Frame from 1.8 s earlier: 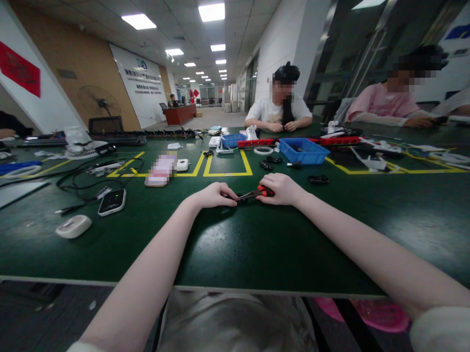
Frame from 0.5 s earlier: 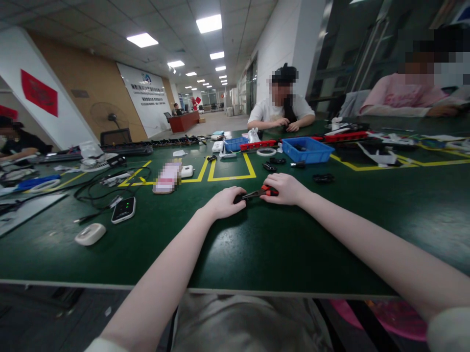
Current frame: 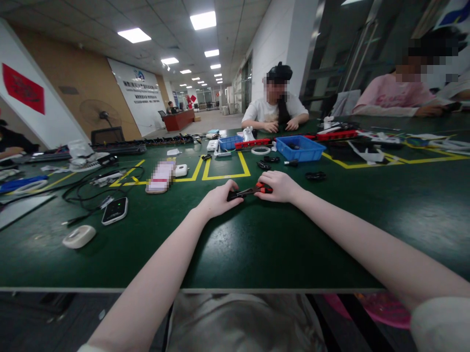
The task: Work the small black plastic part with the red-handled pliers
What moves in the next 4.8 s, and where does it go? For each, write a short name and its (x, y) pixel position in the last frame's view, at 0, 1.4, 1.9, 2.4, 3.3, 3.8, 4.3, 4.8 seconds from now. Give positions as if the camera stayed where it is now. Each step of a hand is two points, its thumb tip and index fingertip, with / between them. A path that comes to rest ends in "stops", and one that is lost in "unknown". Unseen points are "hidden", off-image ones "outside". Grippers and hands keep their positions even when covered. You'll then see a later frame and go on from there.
small black plastic part with white label: (235, 196) (233, 200) (234, 204) (228, 203) (234, 203) (242, 205) (235, 193) (230, 188)
left hand: (242, 200)/(239, 190) (239, 198)/(238, 199) (238, 200)/(236, 201) (230, 201)/(235, 195) (235, 199)/(237, 200) (244, 201)/(241, 200) (247, 188)/(242, 192) (226, 180)/(231, 184)
right hand: (256, 194)/(261, 188) (261, 189)/(261, 185) (265, 193)/(260, 183) stops

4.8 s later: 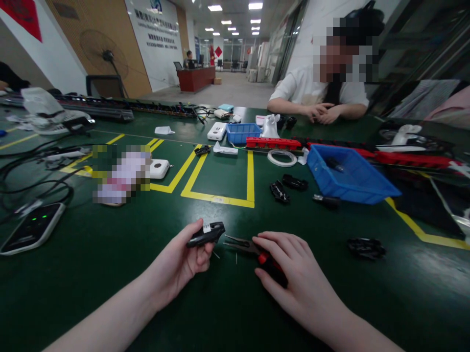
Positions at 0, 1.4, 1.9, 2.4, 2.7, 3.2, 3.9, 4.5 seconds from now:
red-handled needle-nose pliers: (260, 252) (259, 247) (259, 247) (259, 247) (259, 250) (260, 269) (275, 276) (273, 279)
small black plastic part with white label: (206, 234) (226, 274) (226, 274) (226, 274) (226, 274) (226, 274) (217, 268) (220, 255)
tiny metal pin: (217, 255) (213, 253) hidden hidden hidden (219, 244) (231, 251) (226, 261)
left hand: (201, 220)/(206, 235) (200, 256)/(221, 247) (215, 251)/(215, 256) (213, 252)/(214, 253) (212, 248)/(213, 252) (213, 243)/(213, 254) (221, 283)/(230, 245) (218, 264)/(233, 239)
right hand: (262, 264)/(251, 240) (259, 279)/(242, 263) (258, 278)/(242, 263) (257, 276)/(242, 256) (259, 263)/(263, 236) (260, 285)/(260, 258) (275, 292)/(273, 265) (276, 294)/(272, 260)

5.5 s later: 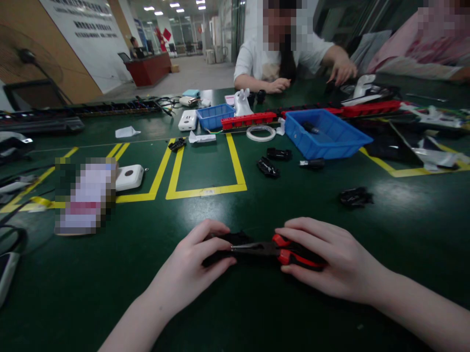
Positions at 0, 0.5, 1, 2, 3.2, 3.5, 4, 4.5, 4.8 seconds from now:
red-handled needle-nose pliers: (279, 249) (279, 249) (279, 248) (280, 242) (286, 241) (287, 243) (283, 250) (282, 249) (289, 246)
small black plastic part with white label: (226, 247) (227, 244) (227, 243) (230, 248) (211, 220) (209, 220) (228, 232) (228, 233) (210, 214)
tiny metal pin: (232, 247) (233, 247) hidden hidden (238, 236) (236, 240) stops
left hand: (228, 258)/(235, 254) (228, 255)/(240, 252) (228, 255)/(242, 248) (228, 257)/(238, 253) (203, 218)/(219, 219) (200, 214)/(221, 214) (215, 221)/(233, 219) (215, 223)/(235, 221) (201, 211)/(213, 211)
right hand: (289, 260)/(278, 233) (288, 260)/(277, 233) (288, 257)/(277, 231) (287, 250)/(277, 224) (290, 250)/(284, 222) (291, 251)/(285, 223) (289, 253)/(283, 229) (288, 256)/(282, 232) (293, 256)/(287, 227)

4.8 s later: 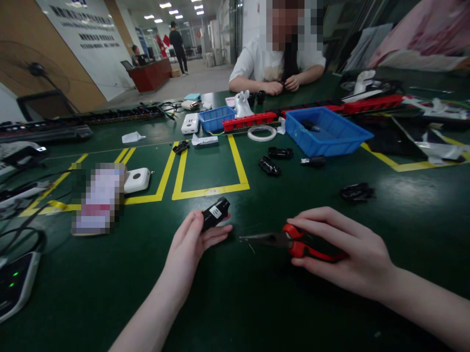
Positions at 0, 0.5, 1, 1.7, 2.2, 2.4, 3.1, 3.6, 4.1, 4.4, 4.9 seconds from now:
small black plastic part with white label: (214, 213) (237, 239) (234, 240) (235, 235) (234, 248) (234, 249) (233, 248) (229, 238) stops
tiny metal pin: (241, 240) (245, 226) (244, 229) (244, 233) hidden hidden hidden hidden hidden hidden hidden
left hand: (206, 210)/(217, 209) (236, 247)/(243, 244) (240, 248)/(251, 236) (235, 246)/(243, 220) (237, 255)/(252, 229) (239, 258)/(252, 234) (238, 255)/(251, 237) (230, 248)/(235, 233) (229, 246)/(238, 239) stops
right hand: (295, 250)/(288, 222) (295, 243)/(286, 218) (291, 246)/(282, 223) (291, 248)/(281, 227) (290, 252)/(280, 229) (290, 254)/(280, 230) (290, 254)/(279, 231) (290, 249)/(280, 227) stops

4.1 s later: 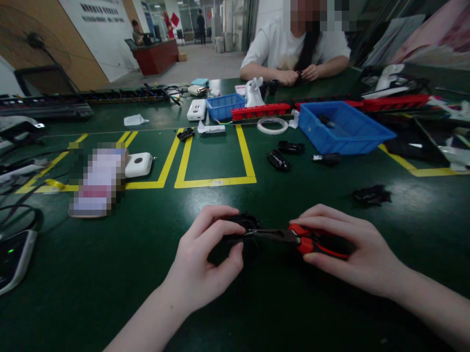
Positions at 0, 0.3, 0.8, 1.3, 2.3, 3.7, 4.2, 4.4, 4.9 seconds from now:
red-handled needle-nose pliers: (299, 237) (299, 237) (299, 237) (299, 237) (299, 238) (295, 227) (292, 223) (291, 221) (285, 219)
left hand: (236, 241)/(246, 234) (237, 241)/(247, 234) (235, 240)/(246, 235) (238, 244)/(248, 237) (240, 244)/(254, 235) (233, 232)/(242, 228) (233, 231)/(238, 227) (235, 231)/(238, 227) (239, 238)/(238, 233)
right hand: (301, 250)/(292, 225) (301, 250)/(290, 225) (302, 249)/(292, 224) (302, 250)/(291, 226) (301, 251)/(293, 226) (303, 214)/(299, 212) (300, 215)/(296, 209) (298, 213)/(294, 208) (294, 209)/(292, 205)

